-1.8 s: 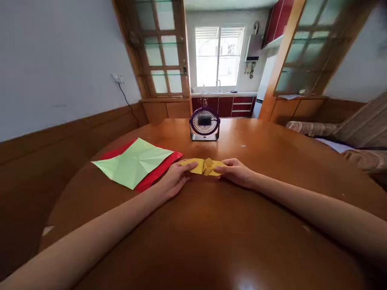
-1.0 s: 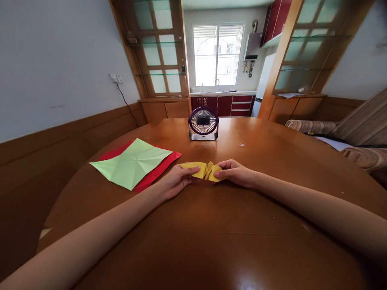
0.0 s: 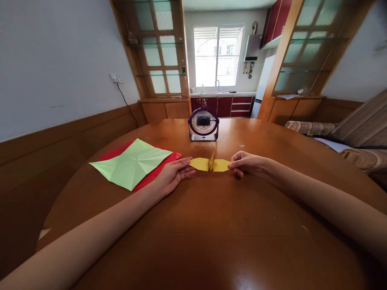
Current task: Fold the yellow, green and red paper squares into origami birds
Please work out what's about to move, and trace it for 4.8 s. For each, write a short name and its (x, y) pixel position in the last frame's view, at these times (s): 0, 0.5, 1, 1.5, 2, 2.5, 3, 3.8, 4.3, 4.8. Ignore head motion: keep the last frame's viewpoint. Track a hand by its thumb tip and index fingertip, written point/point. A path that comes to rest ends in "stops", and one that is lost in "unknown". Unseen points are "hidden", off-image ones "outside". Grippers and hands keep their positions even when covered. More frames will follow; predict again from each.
yellow origami bird: (210, 164) (209, 164) (208, 166) (204, 166) (202, 163) (203, 162) (203, 162) (204, 163) (204, 164) (205, 166)
left hand: (189, 162)/(191, 159) (187, 162)/(188, 160) (189, 160)/(188, 161) (189, 158)/(188, 158) (187, 156)/(182, 151) (198, 168)/(196, 166) (198, 169)/(196, 166) (201, 169)/(197, 166) (200, 169)/(199, 167) (204, 171)/(202, 170)
right hand: (229, 167)/(235, 170) (232, 163)/(241, 168) (228, 145)/(229, 153) (211, 155)/(202, 151) (206, 163)/(207, 163) (207, 164)/(207, 162) (207, 164)/(207, 163) (206, 167)/(205, 166) (205, 167)/(205, 170) (208, 170)/(201, 169)

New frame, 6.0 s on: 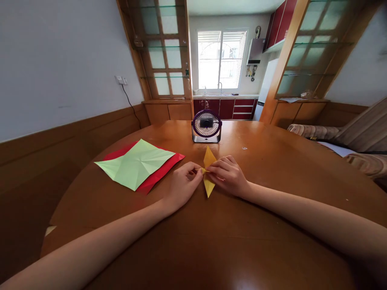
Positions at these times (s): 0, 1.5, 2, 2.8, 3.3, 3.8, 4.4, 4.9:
yellow origami bird: (209, 170) (208, 171) (208, 172) (209, 168) (209, 170) (209, 172) (211, 177) (213, 178)
left hand: (203, 171)/(203, 175) (205, 173)/(205, 175) (206, 175)/(203, 175) (206, 173)/(206, 171) (207, 172)/(205, 173) (204, 170)/(202, 165) (203, 169)/(200, 163) (206, 170)/(201, 166)
right hand: (209, 174)/(206, 172) (208, 174)/(204, 173) (208, 176)/(204, 174) (209, 173)/(207, 172) (210, 174)/(209, 174) (209, 175)/(210, 178) stops

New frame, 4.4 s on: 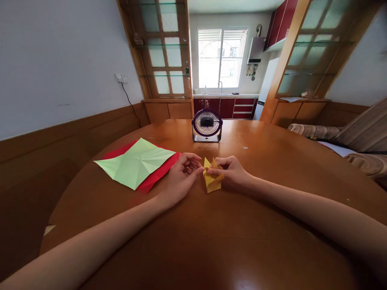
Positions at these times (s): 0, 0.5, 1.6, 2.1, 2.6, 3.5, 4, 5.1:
yellow origami bird: (211, 176) (213, 177) (213, 162) (206, 162) (205, 165) (207, 169) (207, 169) (213, 166)
left hand: (203, 168)/(200, 162) (206, 169)/(201, 165) (210, 171)/(202, 163) (206, 167)/(199, 159) (201, 171)/(196, 157) (203, 167)/(202, 165) (204, 168)/(205, 165) (194, 161)/(196, 163)
right hand: (208, 174)/(212, 177) (209, 172)/(213, 175) (210, 160)/(215, 167) (218, 155)/(207, 164) (216, 156)/(217, 144) (209, 173)/(210, 174) (212, 174)/(211, 176) (226, 172)/(229, 172)

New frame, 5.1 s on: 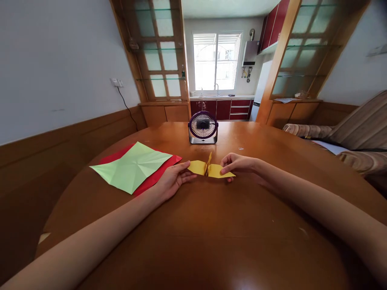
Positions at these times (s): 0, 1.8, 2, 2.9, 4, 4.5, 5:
yellow origami bird: (207, 168) (264, 152) (265, 152) (274, 153) stops
green paper square: (134, 166) (134, 166) (134, 166) (134, 166) (134, 166) (129, 162) (130, 157)
left hand: (190, 163)/(192, 165) (249, 148)/(248, 148) (250, 149)/(250, 149) (246, 148)/(246, 147) (178, 150)/(178, 146) (162, 165)/(156, 156) (157, 160)/(153, 164)
right hand: (220, 173)/(223, 174) (279, 145)/(284, 149) (281, 145)/(285, 149) (288, 139)/(285, 150) (247, 156)/(244, 156) (210, 173)/(207, 176) (211, 173)/(207, 176)

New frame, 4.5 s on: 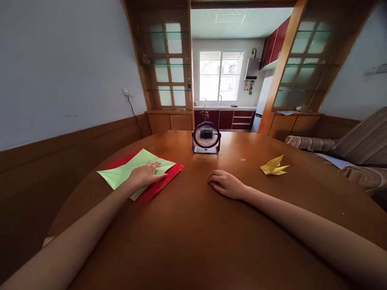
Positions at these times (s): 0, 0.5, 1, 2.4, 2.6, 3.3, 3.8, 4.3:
green paper square: (137, 170) (138, 166) (165, 163) (204, 192) stops
left hand: (167, 173)/(161, 164) (161, 169)/(158, 172) (186, 163)/(180, 168) (207, 184)/(207, 173) (208, 184)/(206, 172) (204, 183)/(200, 172) (194, 182)/(192, 172) (191, 188)/(189, 175)
right hand: (212, 184)/(208, 186) (213, 184)/(208, 186) (217, 178)/(211, 172) (213, 185)/(209, 174) (211, 188)/(211, 175) (210, 196)/(212, 175) (210, 198)/(212, 175) (215, 200)/(215, 176)

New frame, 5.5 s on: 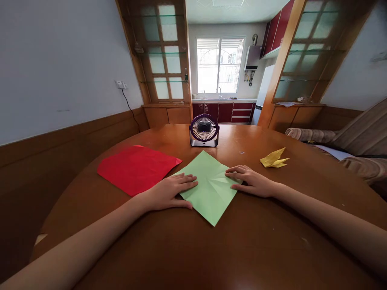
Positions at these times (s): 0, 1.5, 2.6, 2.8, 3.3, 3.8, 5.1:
green paper square: (209, 184) (210, 177) (206, 173) (206, 174) (205, 172) (209, 173) (207, 176)
left hand: (191, 208)/(200, 183) (190, 195)/(203, 191) (192, 182)/(181, 161) (189, 183)/(184, 164) (217, 180)/(215, 170) (207, 179)/(203, 168) (209, 174)/(212, 160)
right hand: (233, 189)/(223, 176) (239, 185)/(229, 184) (228, 169)/(229, 158) (228, 172)/(228, 158) (225, 175)/(223, 172) (218, 182)/(218, 167) (233, 176)/(231, 156)

